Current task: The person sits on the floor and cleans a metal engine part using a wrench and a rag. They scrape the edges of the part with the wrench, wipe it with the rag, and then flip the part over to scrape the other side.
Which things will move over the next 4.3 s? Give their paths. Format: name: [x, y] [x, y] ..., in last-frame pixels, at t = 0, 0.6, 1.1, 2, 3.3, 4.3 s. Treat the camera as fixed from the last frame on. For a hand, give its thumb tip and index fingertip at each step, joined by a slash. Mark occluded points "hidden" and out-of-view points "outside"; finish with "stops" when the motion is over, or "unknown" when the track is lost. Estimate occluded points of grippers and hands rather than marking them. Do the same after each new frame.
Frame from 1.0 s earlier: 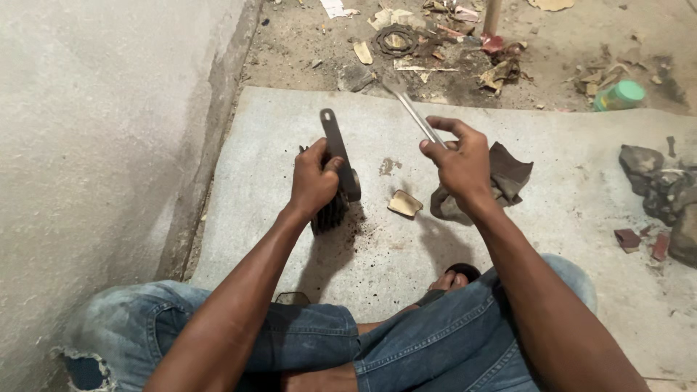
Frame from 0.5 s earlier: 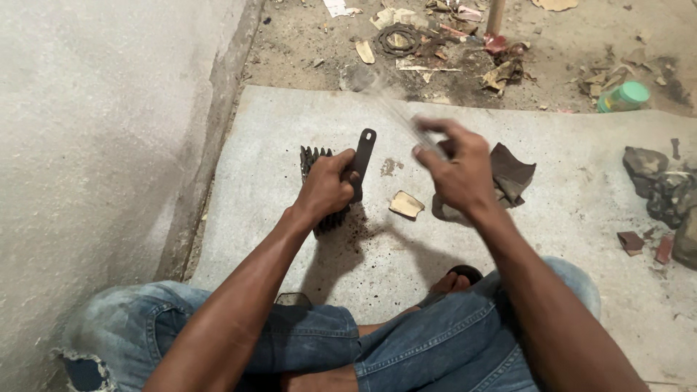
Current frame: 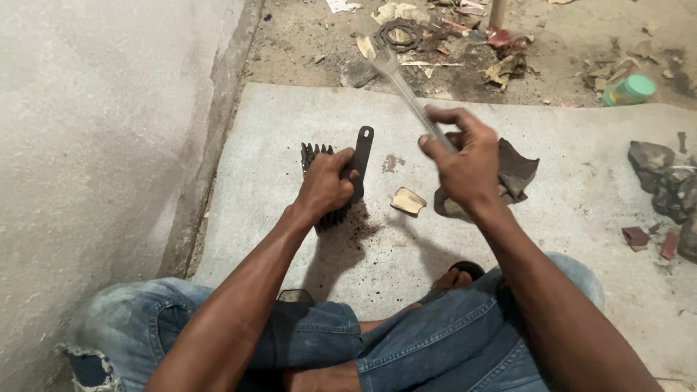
silver open-ended wrench: [419, 111] [410, 115] [427, 136] [376, 182] stops
flat metal scraper blade: [360, 160] [363, 165] [292, 113] [269, 149] hidden hidden
black finned engine cylinder: [326, 187] [324, 189] [328, 185] [328, 185] [323, 185] [305, 184]
dark dirty rag: [492, 182] [492, 182] [492, 182] [444, 169] [366, 211] [424, 148]
left hand: [344, 176]/[356, 170] [348, 180]/[359, 175] [296, 121]/[302, 120] [280, 159]/[272, 151] [308, 150]/[297, 161] [273, 153]/[271, 163]
right hand: [428, 140]/[432, 118] [419, 147]/[420, 116] [430, 156]/[438, 144] [451, 145]/[452, 140] [383, 218]/[361, 211] [413, 183]/[408, 171]

